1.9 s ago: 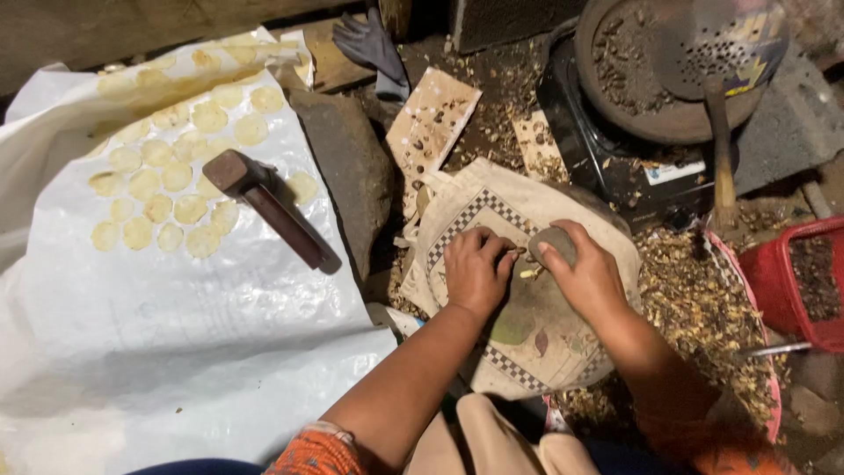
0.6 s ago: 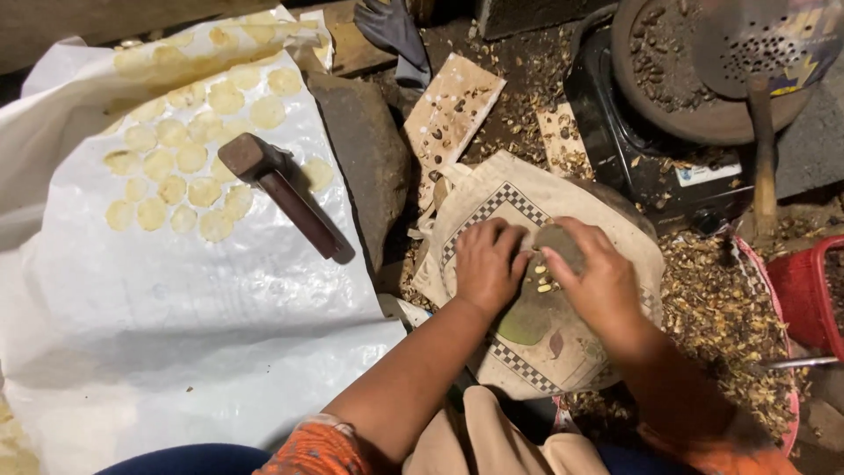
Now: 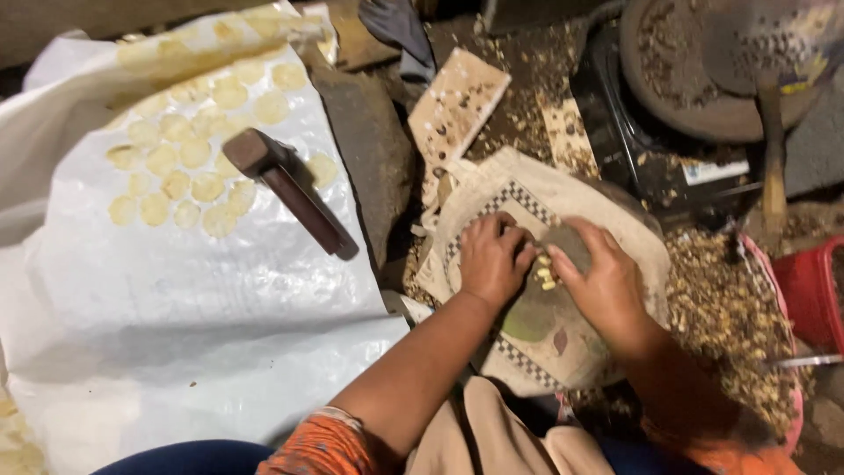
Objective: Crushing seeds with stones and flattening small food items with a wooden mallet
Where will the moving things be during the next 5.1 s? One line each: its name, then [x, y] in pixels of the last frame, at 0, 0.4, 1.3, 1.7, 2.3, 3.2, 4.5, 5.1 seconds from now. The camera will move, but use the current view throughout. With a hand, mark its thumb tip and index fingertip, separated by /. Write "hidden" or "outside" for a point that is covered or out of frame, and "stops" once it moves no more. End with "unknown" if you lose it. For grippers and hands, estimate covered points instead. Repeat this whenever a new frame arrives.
round grey stone: [564, 248] [565, 239] [564, 243] [545, 247] [532, 246] [559, 248] [623, 252] [623, 252]
left hand: [529, 255]/[524, 240] [519, 250]/[522, 236] [519, 248]/[521, 239] [512, 259]/[509, 236] [516, 251]/[513, 227] [516, 246]/[512, 220] [479, 253]/[483, 221] [547, 253]/[550, 249]
right hand: [550, 259]/[561, 232] [555, 244]/[570, 215] [555, 249]/[564, 219] [535, 258]/[539, 229] [526, 258]/[528, 225] [550, 255]/[566, 230] [566, 279]/[559, 275] [545, 333]/[561, 280]

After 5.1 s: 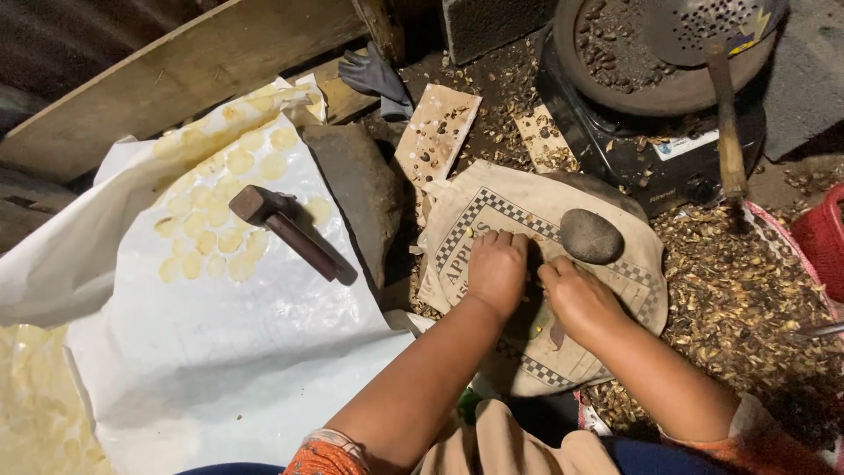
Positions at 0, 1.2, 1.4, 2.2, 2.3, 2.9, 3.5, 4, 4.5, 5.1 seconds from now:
brown mallet with wooden handle: [278, 226] [278, 226] [278, 226] [278, 226] [278, 226] [278, 226] [278, 226] [278, 226] [266, 227] [287, 169]
handful of pale yellow kernels: hidden [519, 275] [522, 276] [534, 278] [527, 276] [537, 264] [490, 271] [170, 226] [171, 246] [171, 260]
left hand: [519, 250]/[522, 246] [517, 342]/[533, 348] [517, 344]/[524, 348] [450, 256]/[484, 275] [452, 242]/[472, 256] [451, 234]/[459, 226] [469, 256]/[485, 261] [207, 160]/[234, 170] [224, 239]/[224, 234] [297, 208]/[291, 204]
right hand: [539, 328]/[548, 275] [530, 279]/[528, 272] [508, 268]/[504, 263] [531, 289]/[538, 284] [524, 284]/[522, 275] [532, 280]/[525, 275] [488, 283]/[478, 268] [482, 225]/[459, 220] [263, 247]/[299, 222] [290, 187]/[320, 188]

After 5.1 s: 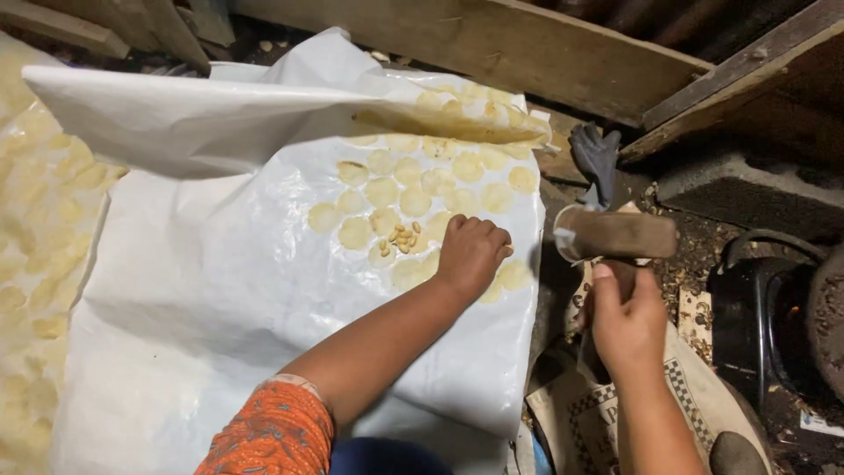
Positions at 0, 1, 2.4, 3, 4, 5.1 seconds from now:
brown mallet with wooden handle: [617, 261] [554, 252] [596, 221] [554, 225] [544, 231] [512, 239]
left hand: [509, 253]/[503, 243] [444, 246]/[448, 226] [465, 228]/[471, 223] [431, 231]/[422, 207] [486, 210]/[486, 185] [456, 230]/[456, 214]
right hand: [588, 270]/[604, 285] [536, 263]/[559, 271] [565, 232]/[578, 249] [534, 236]/[569, 237] [527, 244]/[554, 247] [490, 250]/[520, 256]

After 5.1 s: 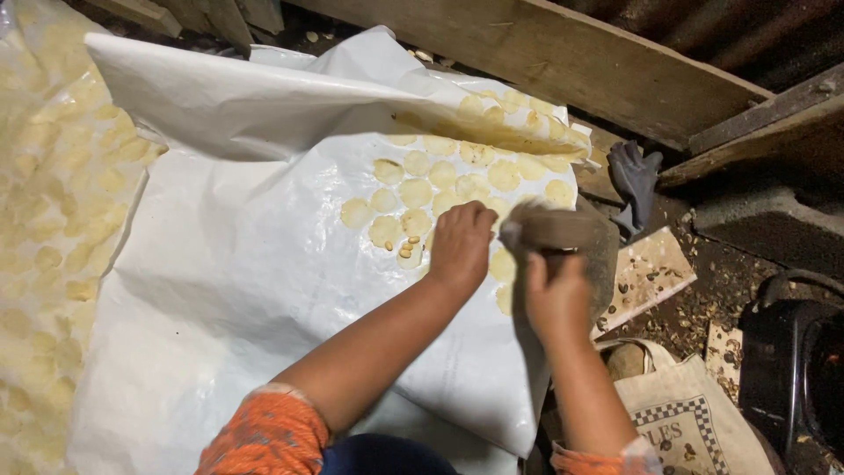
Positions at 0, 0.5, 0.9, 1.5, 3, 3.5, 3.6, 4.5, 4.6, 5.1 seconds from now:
brown mallet with wooden handle: [553, 251] [543, 242] [536, 244] [525, 349] [626, 293] [526, 291] [547, 283] [655, 343] [614, 345] [592, 323]
left hand: [492, 236]/[494, 220] [449, 270]/[434, 225] [449, 268]/[436, 224] [427, 273]/[429, 258] [477, 285]/[488, 274] [465, 309]/[466, 280] [458, 303]/[462, 294] [459, 297]/[454, 293] [447, 301]/[444, 289] [452, 298]/[455, 277]
right hand: [527, 260]/[556, 269] [525, 248]/[548, 257] [519, 257]/[541, 267] [512, 366]/[533, 355] [602, 308]/[609, 319] [508, 301]/[527, 318] [519, 299]/[547, 315] [616, 349]/[613, 348] [557, 354]/[555, 350] [560, 338]/[572, 337]

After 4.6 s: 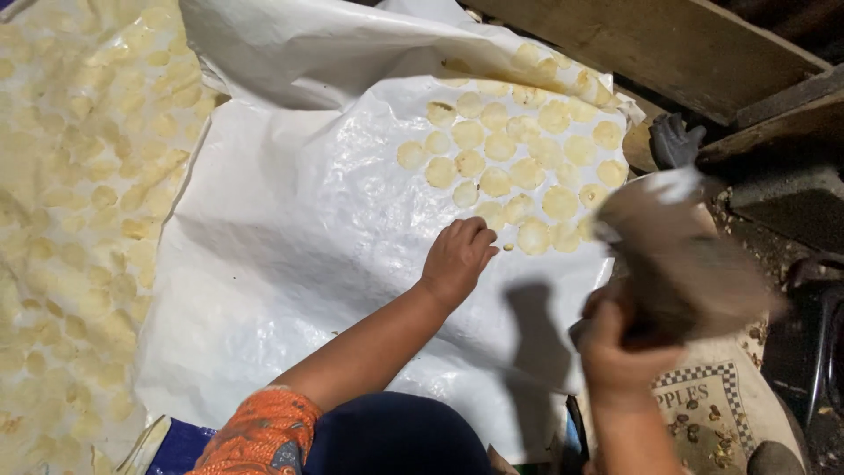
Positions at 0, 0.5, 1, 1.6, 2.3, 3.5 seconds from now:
brown mallet with wooden handle: [670, 284] [651, 260] [542, 258] [547, 248] [661, 288] [525, 270]
left hand: [492, 251]/[491, 238] [499, 247]/[503, 225] [440, 262]/[449, 250] [438, 242]/[428, 215] [496, 253]/[503, 225] [451, 183]/[455, 179]
right hand: [609, 294]/[608, 289] [617, 274]/[629, 274] [525, 268]/[545, 281] [524, 264]/[552, 270] [629, 303]/[636, 310] [517, 290]/[535, 293]

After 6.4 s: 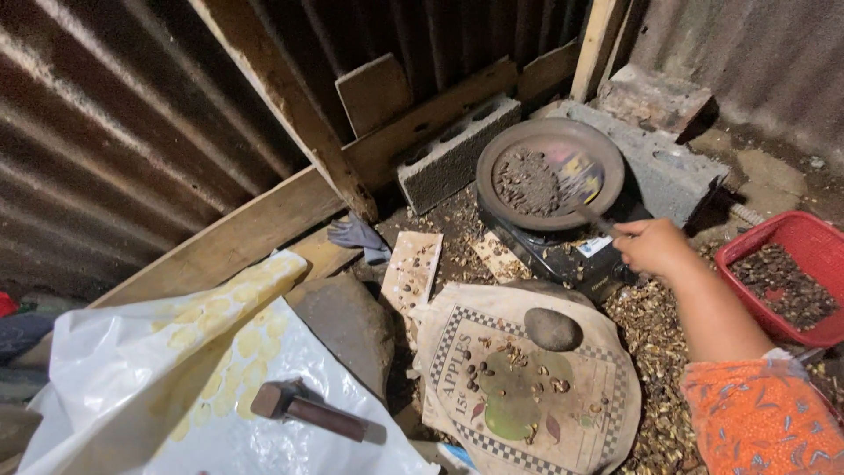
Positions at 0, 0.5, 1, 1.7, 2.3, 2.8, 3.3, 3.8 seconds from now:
round grey stone: [553, 329] [553, 329] [553, 329] [553, 329] [552, 353] [542, 366] [509, 367] [523, 352]
perforated metal skimmer with wooden handle: [584, 210] [582, 177] [599, 182] [582, 192] stops
right hand: [618, 246]/[617, 236] [602, 251]/[605, 228] [626, 245]/[622, 229] [520, 387]/[519, 377] [541, 361]/[538, 333] [524, 367]/[525, 342] [501, 376]/[490, 351] [502, 362]/[502, 338]

